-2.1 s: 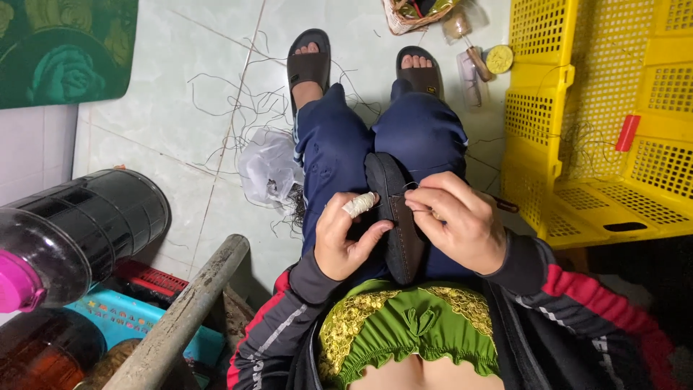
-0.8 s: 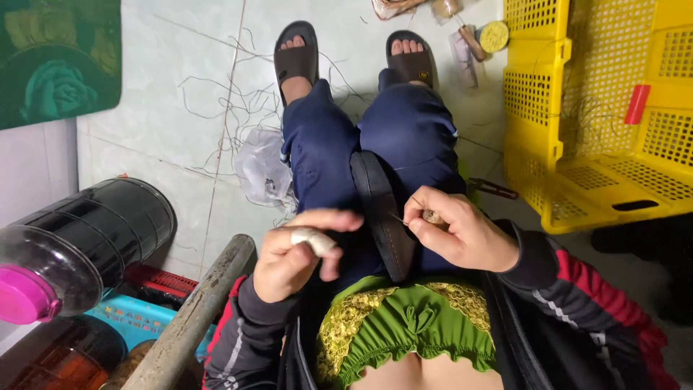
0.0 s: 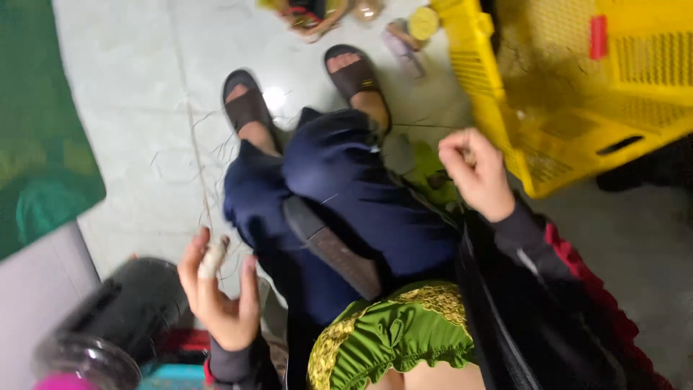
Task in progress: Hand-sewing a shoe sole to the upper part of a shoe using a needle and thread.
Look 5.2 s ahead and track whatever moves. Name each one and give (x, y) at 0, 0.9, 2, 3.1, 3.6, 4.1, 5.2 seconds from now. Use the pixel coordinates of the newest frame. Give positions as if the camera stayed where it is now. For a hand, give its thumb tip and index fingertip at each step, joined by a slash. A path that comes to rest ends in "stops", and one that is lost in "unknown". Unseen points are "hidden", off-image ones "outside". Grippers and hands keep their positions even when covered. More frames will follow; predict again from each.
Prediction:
brown sandal with black sole: (331, 247) (331, 247) (331, 247) (331, 247) (331, 247) (326, 243) (320, 199)
red-handled thread snips: hidden (464, 149) (347, 204) (431, 167) (430, 166) hidden (429, 193)
wooden-handled sewing awl: (469, 158) (520, 144) hidden hidden hidden hidden (399, 248)
black sewing thread: hidden hidden (307, 225) (280, 212) (274, 217) (269, 250) hidden
left hand: (258, 259)/(232, 239) (325, 233)/(315, 229) (295, 231)/(277, 211) (282, 225)/(273, 224) (276, 228)/(267, 229) (270, 260)/(270, 252) (359, 284)/(330, 246)
right hand: (444, 157)/(443, 152) (481, 150)/(472, 138) (349, 210)/(332, 191) (447, 170)/(446, 164) (443, 149)/(443, 140) (296, 196)/(287, 173) (375, 263)/(362, 216)

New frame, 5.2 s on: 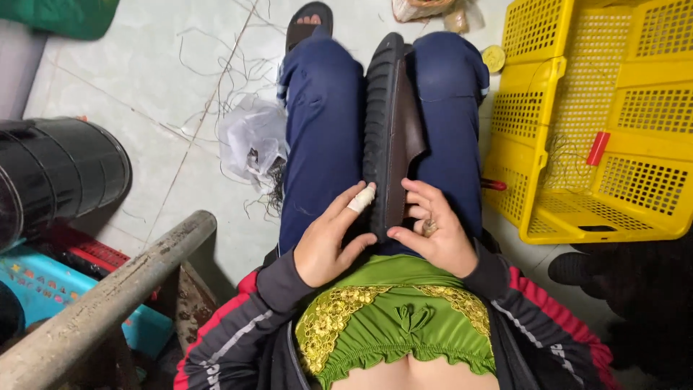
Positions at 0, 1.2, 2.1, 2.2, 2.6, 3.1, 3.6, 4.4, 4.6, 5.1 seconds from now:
brown sandal with black sole: (391, 135) (396, 138) (395, 134) (395, 134) (398, 138) (397, 135) (361, 134) (399, 133) (394, 131) (400, 134)
wooden-handled sewing awl: (429, 226) (412, 223) (417, 226) (417, 227) (410, 226) hidden hidden (448, 242) (474, 227) (429, 224)
black sewing thread: hidden hidden (402, 256) (405, 257) (372, 222) (435, 207) (394, 212) (419, 226) (427, 216) hidden
left hand: (379, 240)/(375, 187) (401, 241)/(385, 186) (387, 278)/(390, 266) (388, 296)/(399, 291) (358, 223)/(346, 203) (372, 234)/(372, 210) (228, 203)/(221, 195) (401, 240)/(383, 184) (395, 238)/(373, 180) (392, 243)/(374, 183)
right hand: (395, 233)/(408, 180) (423, 231)/(401, 214) (416, 249)/(410, 247) (419, 239)/(411, 236) (404, 234)/(405, 211) (550, 166)/(571, 168) outside (431, 232)/(419, 224) (450, 224)/(447, 202) (418, 228)/(393, 213)

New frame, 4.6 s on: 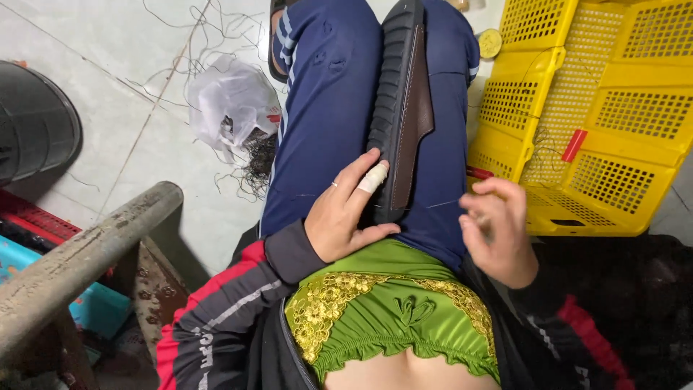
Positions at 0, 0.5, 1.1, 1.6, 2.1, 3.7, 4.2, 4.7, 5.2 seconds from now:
brown sandal with black sole: (401, 114) (406, 118) (422, 115) (425, 117) (402, 115) (381, 135) (394, 123) (390, 132) (403, 149)
wooden-handled sewing awl: (483, 220) (440, 213) (413, 210) hidden hidden (613, 200) (489, 220) (442, 245) (440, 245)
black sewing thread: (435, 205) hidden hidden hidden hidden (429, 175) (409, 217) (400, 226) (408, 183)
left hand: (401, 226)/(387, 162) (398, 231)/(388, 164) (395, 237)/(381, 180) (385, 217)/(378, 196) (396, 229)/(406, 220) (428, 95)/(434, 31) (407, 143)/(437, 100) (368, 225)/(354, 228) (387, 108)/(410, 131)
right hand: (457, 215)/(458, 192) (427, 217)/(403, 199) (408, 219)/(410, 200) (412, 221)/(409, 202) (430, 240)/(414, 216) (675, 171)/(691, 151) (466, 209)/(461, 197) (423, 245)/(412, 236) (419, 243)/(409, 239)

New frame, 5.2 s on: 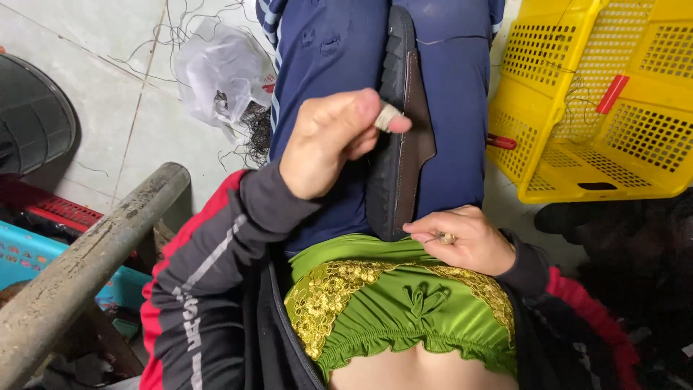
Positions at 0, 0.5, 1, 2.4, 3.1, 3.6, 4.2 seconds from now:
brown sandal with black sole: (401, 128) (394, 116) (392, 119) (387, 122) (383, 118) (388, 129) (391, 134)
wooden-handled sewing awl: (444, 237) (434, 206) (438, 214) (405, 212) (540, 159) (660, 111) (440, 235)
black sewing thread: (401, 184) hidden hidden (386, 228) (408, 219) (409, 211) (432, 148)
left hand: (368, 100)/(399, 122) (385, 224)/(378, 151) (387, 233)/(378, 159) (371, 246)/(369, 240) (387, 230)/(396, 219) (380, 237)/(377, 191) (364, 125)/(393, 136)
right hand: (422, 236)/(410, 233) (432, 219)/(407, 197) (431, 221)/(400, 204) (404, 223)/(403, 206) (435, 242)/(421, 229) (648, 160)/(646, 144) (424, 231)/(407, 229)

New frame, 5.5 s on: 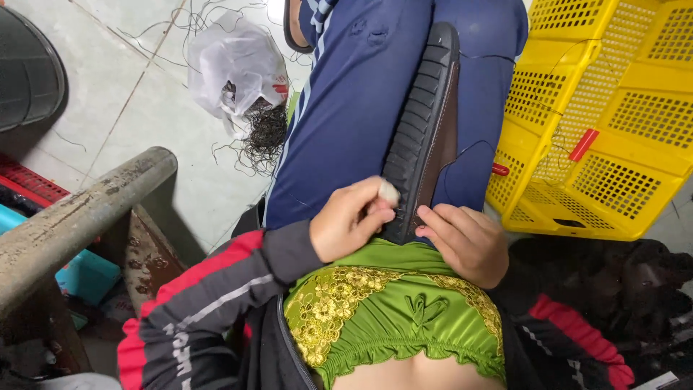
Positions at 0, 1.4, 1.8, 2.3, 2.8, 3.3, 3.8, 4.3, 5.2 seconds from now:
brown sandal with black sole: (427, 134) (432, 127) (431, 129) (430, 130) (423, 130) (422, 128) (432, 121) (438, 131) (440, 123)
wooden-handled sewing awl: hidden (470, 249) (459, 213) (456, 215) (418, 213) (454, 219) (456, 217) (458, 221) (461, 229)
black sewing thread: (460, 155) (422, 224) (435, 153) (442, 159) (452, 169) (451, 168) (435, 159) (409, 211) (441, 180)
left hand: (397, 213)/(394, 206) (410, 186)/(427, 205) (357, 83)/(347, 96) (407, 220)/(403, 172) (403, 230)/(377, 209) (394, 220)/(398, 195) (397, 228)/(407, 218) (411, 231)/(407, 222) (426, 116)/(431, 155)
right hand: (421, 228)/(418, 206) (445, 252)/(435, 240) (447, 222)/(425, 200) (449, 216)/(418, 198) (416, 223)/(414, 200) (441, 213)/(439, 215) (448, 227)/(443, 217) (524, 208)/(515, 189) (440, 224)/(429, 211)

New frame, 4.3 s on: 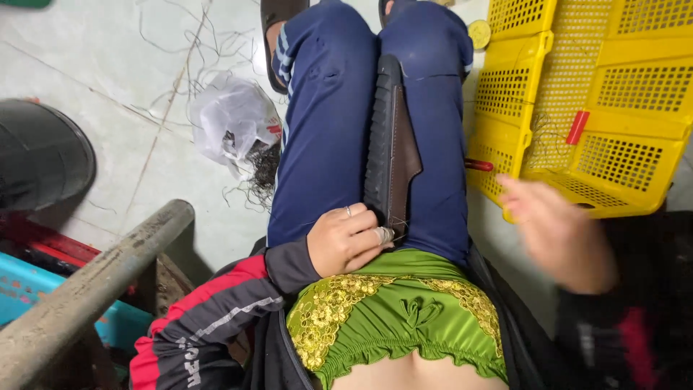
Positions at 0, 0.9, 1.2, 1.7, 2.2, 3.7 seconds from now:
wooden-handled sewing awl: (442, 230) (443, 237) (441, 220) (432, 222) (406, 224) (456, 222)
black sewing thread: (398, 225) (397, 191) (389, 197) hidden hidden hidden
left hand: (392, 243)/(389, 235) (373, 138)/(388, 171) (346, 190)/(357, 135) (388, 236)/(380, 164) (386, 246)/(382, 176) (390, 232)/(390, 195)
right hand: (517, 211)/(505, 194) (423, 234)/(411, 223) (430, 232)/(411, 204) (429, 227)/(397, 208) (410, 235)/(396, 212) (457, 230)/(423, 208)

